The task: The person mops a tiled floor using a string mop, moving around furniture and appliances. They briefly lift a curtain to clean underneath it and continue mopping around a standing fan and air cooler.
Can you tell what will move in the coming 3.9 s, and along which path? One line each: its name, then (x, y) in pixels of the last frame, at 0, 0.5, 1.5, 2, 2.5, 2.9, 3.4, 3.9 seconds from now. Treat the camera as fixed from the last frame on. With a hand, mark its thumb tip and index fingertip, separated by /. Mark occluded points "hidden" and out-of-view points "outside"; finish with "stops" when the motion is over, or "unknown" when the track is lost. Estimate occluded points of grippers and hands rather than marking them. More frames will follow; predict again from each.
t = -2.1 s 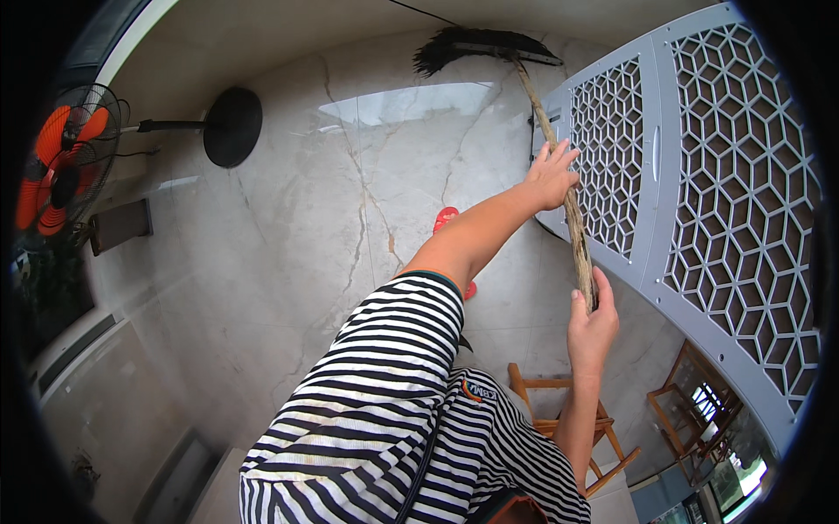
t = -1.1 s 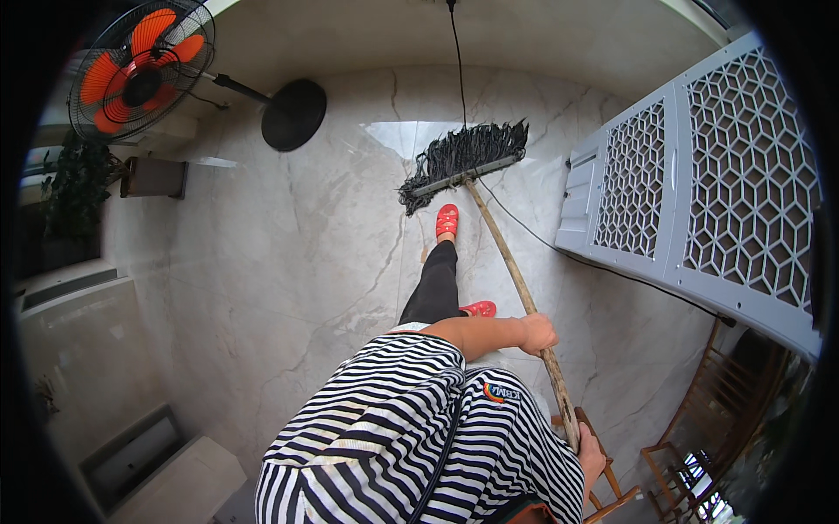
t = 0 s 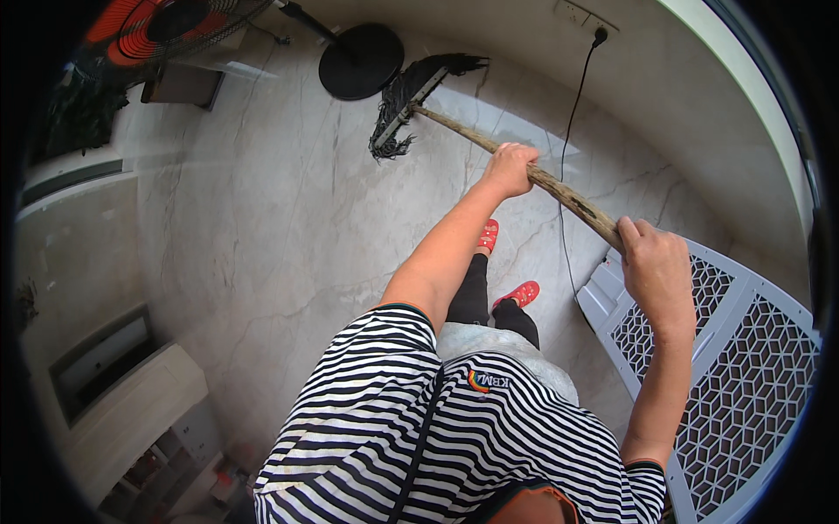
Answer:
string mop with wooden handle: (477, 139) (477, 189) (516, 184) (531, 152) (513, 157) (502, 214) (421, 241) (412, 234)
left hand: (529, 172)/(528, 167) (535, 241)/(536, 238) (563, 247)/(565, 246) (617, 164)/(607, 160) (599, 123)/(584, 112) (592, 184)/(582, 177) (482, 215)/(479, 210) (489, 204)/(485, 200)
right hand: (633, 247)/(632, 232) (623, 329)/(622, 320) (630, 346)/(636, 325) (737, 184)/(734, 174) (709, 63)/(705, 54) (702, 141)/(697, 138) (586, 181)/(586, 179) (625, 156)/(615, 151)

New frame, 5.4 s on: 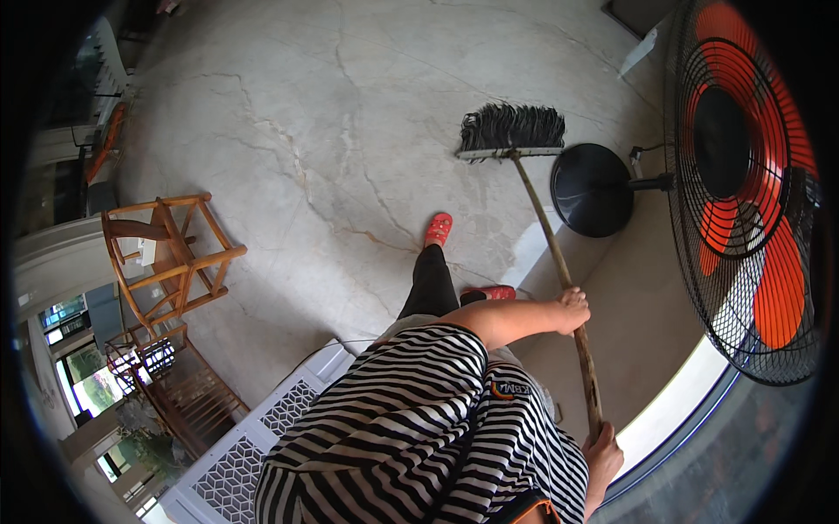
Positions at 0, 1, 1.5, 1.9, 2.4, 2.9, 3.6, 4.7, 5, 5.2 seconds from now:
string mop with wooden handle: (549, 236) (503, 115) (510, 171) (500, 255) (490, 216) (422, 123) (601, 252) (663, 177) (666, 189) (601, 150)
left hand: (570, 331)/(572, 322) (546, 170)/(549, 165) (569, 250)/(567, 241) (541, 355)/(538, 348) (530, 283)/(531, 280) (462, 170)/(459, 168) (557, 348)/(558, 347) (675, 267)/(665, 252) (682, 266)/(670, 254) (618, 220)/(601, 208)
right hand: (594, 436)/(605, 429) (627, 260)/(630, 263) (636, 370)/(648, 355) (588, 457)/(597, 439) (584, 379)/(591, 363) (518, 236)/(529, 214) (553, 482)/(581, 463) (755, 377)/(765, 361) (780, 375)/(792, 355) (734, 310)/(741, 299)

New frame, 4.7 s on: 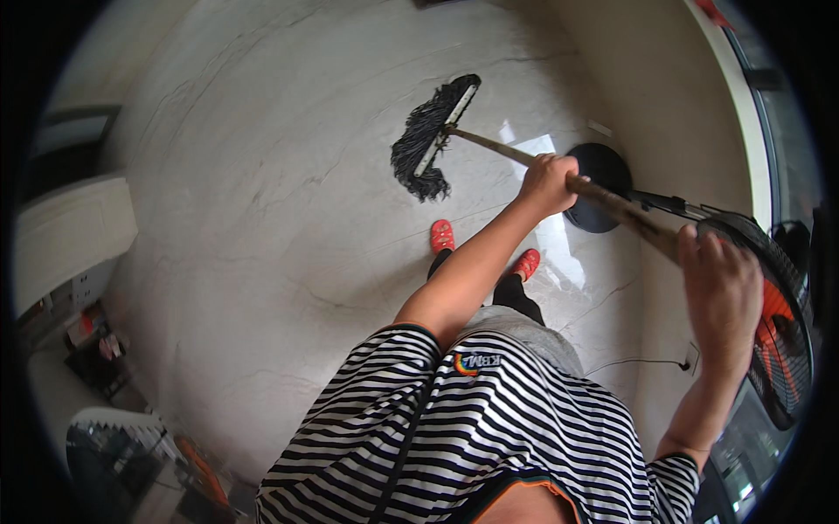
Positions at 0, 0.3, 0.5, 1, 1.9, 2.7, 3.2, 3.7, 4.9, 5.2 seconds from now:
string mop with wooden handle: (511, 153) (518, 169) (453, 191) (430, 228) (698, 210) (679, 162) (727, 182) (711, 114) (693, 105) (670, 68)
left hand: (586, 180)/(568, 180) (589, 179)/(573, 181) (517, 192)/(498, 198) (454, 238)/(450, 236) (651, 286)/(655, 286) (633, 287)/(631, 285) (681, 289)/(677, 288) (680, 189)/(676, 198) (668, 173)/(671, 181) (646, 138)/(654, 145)
right hand: (698, 250)/(697, 232) (722, 232)/(721, 214) (638, 219)/(636, 209) (577, 245)/(582, 246) (674, 448)/(683, 440) (656, 495)/(672, 476) (649, 502)/(675, 482) (718, 358)/(724, 347) (722, 318)/(729, 304) (716, 284)/(722, 267)

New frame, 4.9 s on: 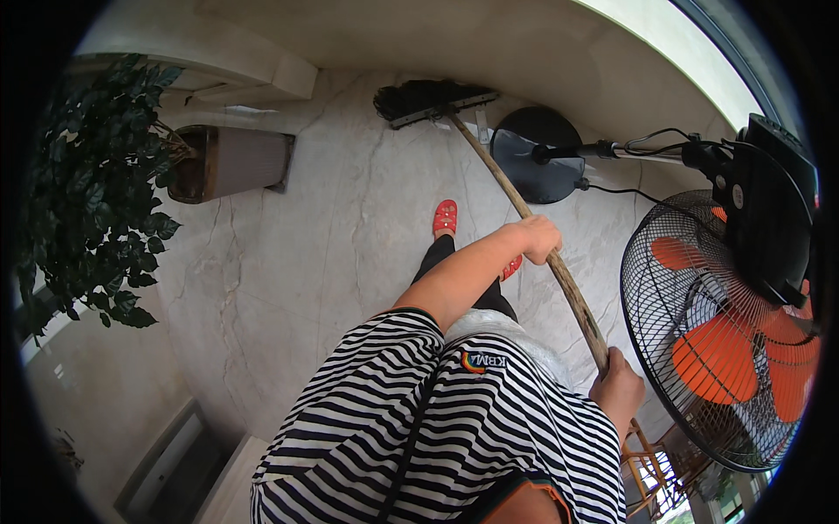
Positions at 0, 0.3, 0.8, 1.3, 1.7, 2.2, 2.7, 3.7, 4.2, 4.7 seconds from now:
string mop with wooden handle: (509, 189) (468, 190) (450, 236) (432, 192) (379, 175) (269, 275) (222, 288) (143, 257) (137, 248) (177, 303)
left hand: (537, 256)/(546, 253) (505, 253)/(513, 248) (507, 327)/(509, 324) (489, 254)/(493, 252) (466, 203)/(465, 201) (365, 245)/(355, 248) (341, 222)/(337, 222) (135, 200)/(143, 187) (137, 196)/(144, 193) (216, 234)/(220, 231)
right hand: (605, 373)/(610, 356) (584, 364)/(586, 346) (567, 439)/(575, 428) (553, 366)/(568, 359) (557, 301)/(565, 293) (292, 302)/(293, 289) unknown

